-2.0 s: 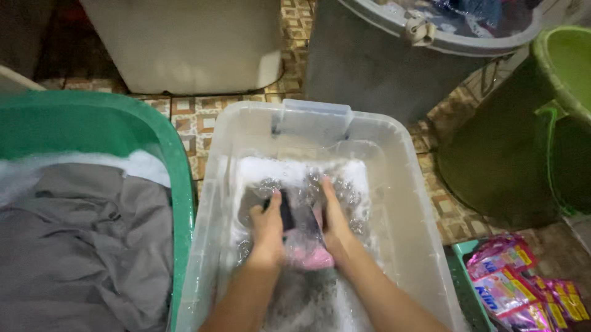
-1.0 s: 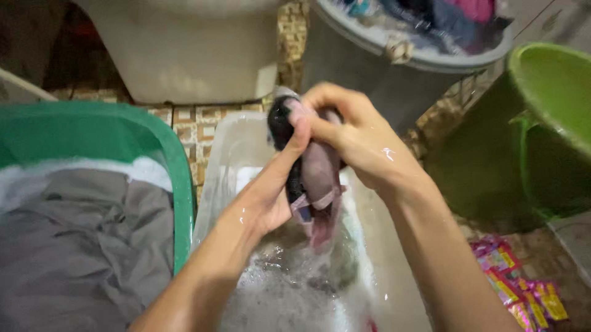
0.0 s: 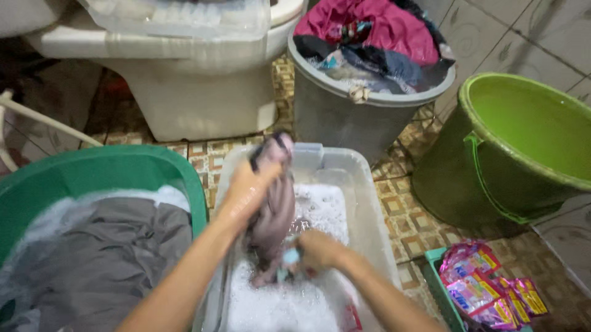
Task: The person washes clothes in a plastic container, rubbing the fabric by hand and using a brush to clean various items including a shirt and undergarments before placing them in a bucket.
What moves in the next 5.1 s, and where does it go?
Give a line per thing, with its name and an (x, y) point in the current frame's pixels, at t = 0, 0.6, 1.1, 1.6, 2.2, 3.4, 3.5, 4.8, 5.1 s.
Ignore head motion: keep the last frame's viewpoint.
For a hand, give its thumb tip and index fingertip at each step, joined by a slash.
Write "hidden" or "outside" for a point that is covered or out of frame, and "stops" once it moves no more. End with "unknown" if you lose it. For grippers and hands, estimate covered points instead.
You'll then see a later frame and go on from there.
pale pink and black garment: (273, 203) (273, 224) (344, 110) (322, 150) (332, 64) (343, 60) (339, 71) stops
small light blue cloth: (291, 257) (328, 189) (332, 227) (332, 227) (332, 227) (332, 227) (332, 227) hidden hidden
dark mauve undergarment: hidden hidden hidden hidden hidden hidden hidden (324, 268) (324, 206)
left hand: (279, 164)/(279, 155) (283, 185)/(285, 191) outside/(366, 26) (331, 108)/(337, 104) (359, 91)/(353, 83) (335, 125)/(340, 99) (300, 173)/(310, 151) (291, 250)/(288, 243) (306, 229)/(308, 230)
right hand: (289, 269)/(285, 258) (352, 164)/(353, 179) (374, 135)/(301, 144) (294, 173)/(299, 165) (365, 88)/(359, 78) (359, 76)/(357, 69) (338, 121)/(348, 86) (311, 255)/(303, 252) (335, 163)/(327, 158)

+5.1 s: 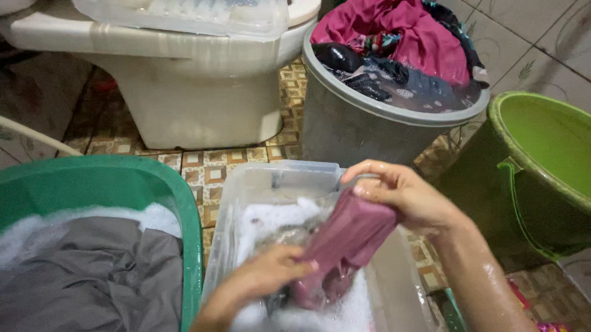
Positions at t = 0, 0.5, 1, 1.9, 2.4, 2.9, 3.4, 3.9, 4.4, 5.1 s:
dark mauve undergarment: (344, 242) (303, 261) (300, 238) (285, 266) (302, 276) (290, 278) (291, 265) (299, 270) (298, 266) (287, 262)
left hand: (318, 266)/(319, 265) (297, 202)/(297, 205) (303, 276)/(294, 277) (277, 235)/(289, 226) (280, 237)/(294, 258) (266, 252)/(270, 259) (285, 242)/(277, 251) (279, 249)/(273, 253) (292, 241)/(282, 244) (260, 235)/(269, 241)
right hand: (362, 193)/(351, 186) (316, 260)/(300, 237) (320, 269)/(300, 256) (293, 206)/(285, 225) (334, 223)/(335, 241) (297, 255)/(298, 246) (298, 249)/(300, 245) (318, 244)/(319, 243) (433, 218)/(412, 197) (304, 259)/(299, 268)

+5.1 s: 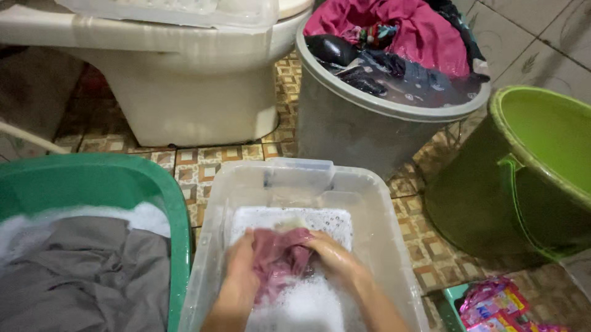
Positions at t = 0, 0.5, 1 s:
dark mauve undergarment: (280, 258) (283, 257) (266, 270)
left hand: (253, 230)/(263, 236) (275, 254)/(281, 267) (273, 247)/(285, 254)
right hand: (297, 256)/(293, 266) (290, 230)/(287, 250) (294, 227)/(292, 254)

